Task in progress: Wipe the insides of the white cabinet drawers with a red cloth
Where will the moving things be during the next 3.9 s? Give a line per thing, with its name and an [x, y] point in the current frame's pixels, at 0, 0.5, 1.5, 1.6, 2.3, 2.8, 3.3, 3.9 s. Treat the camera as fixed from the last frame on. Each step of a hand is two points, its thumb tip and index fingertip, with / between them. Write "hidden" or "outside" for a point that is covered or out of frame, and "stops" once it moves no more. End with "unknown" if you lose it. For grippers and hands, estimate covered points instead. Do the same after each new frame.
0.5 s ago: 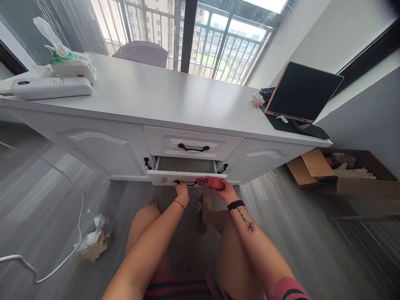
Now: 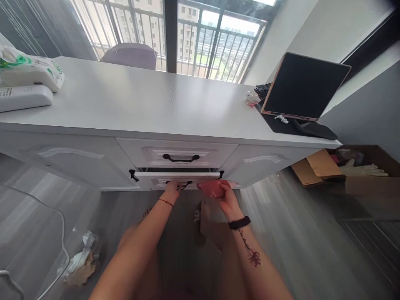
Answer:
red cloth: [213, 188] [203, 192] outside outside outside hidden outside outside
white drawer with black handle: [179, 180] [180, 176] [178, 199] stops
left hand: [183, 182]/[180, 186] [188, 175]/[185, 177] outside outside unknown
right hand: [218, 184]/[222, 183] [207, 185]/[206, 184] outside outside unknown

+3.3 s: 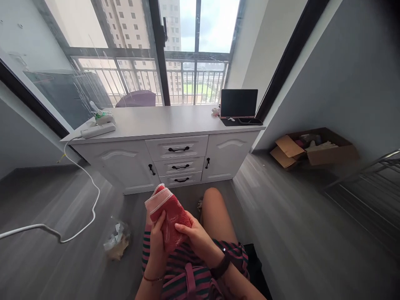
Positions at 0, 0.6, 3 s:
red cloth: [168, 217] [168, 207] [161, 155]
left hand: [166, 210]/[166, 208] [163, 201]/[161, 195] unknown
right hand: [176, 226]/[175, 214] [176, 207]/[174, 203] [168, 156]/[161, 155]

